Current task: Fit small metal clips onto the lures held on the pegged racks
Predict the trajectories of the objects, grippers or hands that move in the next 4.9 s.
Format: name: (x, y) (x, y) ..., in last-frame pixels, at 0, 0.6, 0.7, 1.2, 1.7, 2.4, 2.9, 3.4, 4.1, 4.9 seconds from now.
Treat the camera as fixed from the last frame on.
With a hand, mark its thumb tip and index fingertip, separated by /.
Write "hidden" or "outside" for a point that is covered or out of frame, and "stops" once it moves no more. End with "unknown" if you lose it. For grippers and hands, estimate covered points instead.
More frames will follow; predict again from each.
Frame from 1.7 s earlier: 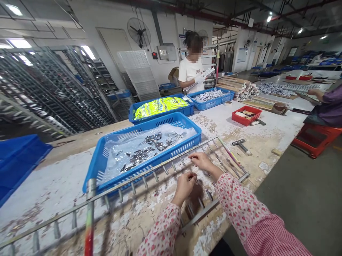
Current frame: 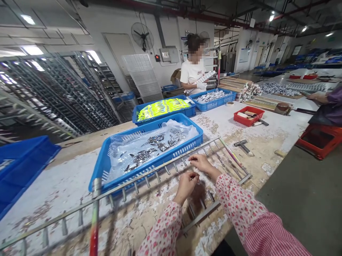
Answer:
handful of small metal lure pieces: (193, 178) (192, 175) (193, 176) (192, 179) (193, 181) (187, 189) (188, 197) (180, 187) (182, 180) (182, 187)
shiny metal lure piece: (191, 163) (191, 163) (193, 163) (202, 185) (203, 188) (201, 184) stops
shiny metal lure piece: hidden hidden hidden hidden hidden hidden (189, 187) (189, 173) (183, 167) (192, 192)
left hand: (197, 177)/(199, 180) (194, 175)/(197, 179) (196, 175)/(198, 179) (198, 177)/(196, 184) (200, 180)/(196, 186) (191, 174)/(190, 174) (191, 182)/(191, 184) (187, 183)/(188, 190) (186, 178)/(188, 183) (190, 183)/(187, 191)
right hand: (192, 163)/(188, 161) (192, 163)/(189, 161) (192, 162)/(189, 161) (207, 192)/(207, 193) (205, 192)/(204, 192) (201, 187)/(201, 187) (190, 183)/(191, 187) (190, 170)/(189, 174) (185, 166)/(180, 165) (198, 198)/(196, 198)

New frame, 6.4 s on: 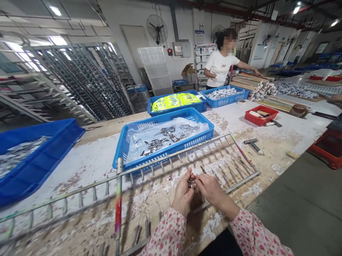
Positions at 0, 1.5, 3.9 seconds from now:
handful of small metal lure pieces: (191, 182) (183, 175) hidden
left hand: (192, 170)/(190, 169) (188, 174)/(190, 178) unknown
right hand: (197, 181)/(196, 184) (191, 168)/(191, 171) (186, 179)/(186, 185)

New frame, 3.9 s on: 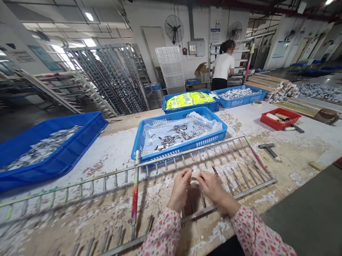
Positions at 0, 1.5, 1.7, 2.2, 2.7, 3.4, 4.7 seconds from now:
handful of small metal lure pieces: hidden (192, 175) (187, 176) (188, 181) (189, 179) hidden (177, 183)
shiny metal lure piece: (194, 178) (193, 163) (195, 176) (196, 187) (197, 186) hidden (197, 179)
shiny metal lure piece: hidden hidden hidden hidden hidden (187, 178) (188, 190)
right hand: (198, 178)/(198, 183) (195, 160)/(190, 160) (196, 177)/(196, 179) (201, 195)/(198, 192) (202, 194)/(199, 193) (190, 179)/(190, 185) (191, 194)/(194, 197)

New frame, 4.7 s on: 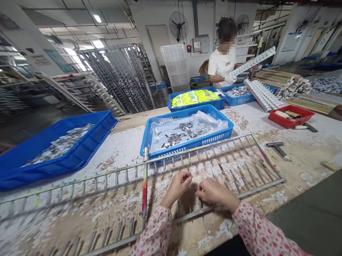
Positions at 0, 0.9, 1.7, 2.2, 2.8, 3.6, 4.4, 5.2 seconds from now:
handful of small metal lure pieces: (184, 179) (186, 183) (188, 182) (183, 192) (177, 191) (177, 182) hidden (170, 195)
shiny metal lure piece: hidden hidden hidden (187, 194) (184, 184) (184, 170) (183, 193) (185, 181)
left hand: (191, 178)/(191, 183) (194, 181)/(190, 187) (195, 180)/(191, 186) (184, 180)/(181, 175) (185, 189)/(185, 193) (179, 179)/(183, 178) (178, 186)/(177, 190) (169, 174)/(172, 174)
right hand: (197, 189)/(200, 193) (200, 196)/(199, 194) (200, 195)/(197, 193) (192, 194)/(193, 198) (185, 178)/(188, 185) (180, 164)/(177, 164) (188, 200)/(186, 199) (182, 197)/(184, 201)

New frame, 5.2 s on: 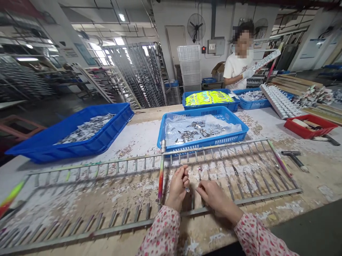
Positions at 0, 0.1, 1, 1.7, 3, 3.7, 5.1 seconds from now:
shiny metal lure piece: hidden (189, 189) (185, 162) (188, 172) hidden (191, 179) (191, 179)
shiny metal lure piece: hidden hidden hidden hidden hidden (179, 168) (177, 187)
left hand: (187, 166)/(188, 167) (185, 167)/(185, 167) (183, 174)/(186, 173) (185, 175)/(187, 177) (180, 176)/(179, 172) (176, 180)/(178, 183) (176, 178)/(177, 182)
right hand: (197, 189)/(198, 194) (192, 191)/(194, 195) (186, 160)/(183, 159) (190, 170)/(189, 174) unknown

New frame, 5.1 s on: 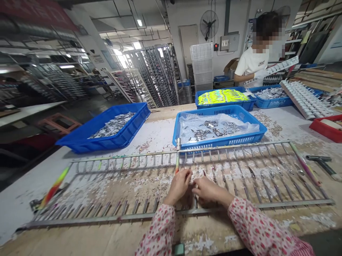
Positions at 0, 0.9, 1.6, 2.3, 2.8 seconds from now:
left hand: (191, 174)/(192, 178) (192, 180)/(190, 185) (191, 178)/(190, 184) (191, 179)/(193, 175) (189, 192)/(189, 188)
right hand: (194, 187)/(192, 187) (194, 194)/(194, 195) (195, 194)/(194, 196) (196, 201)/(193, 190) (202, 202)/(202, 201)

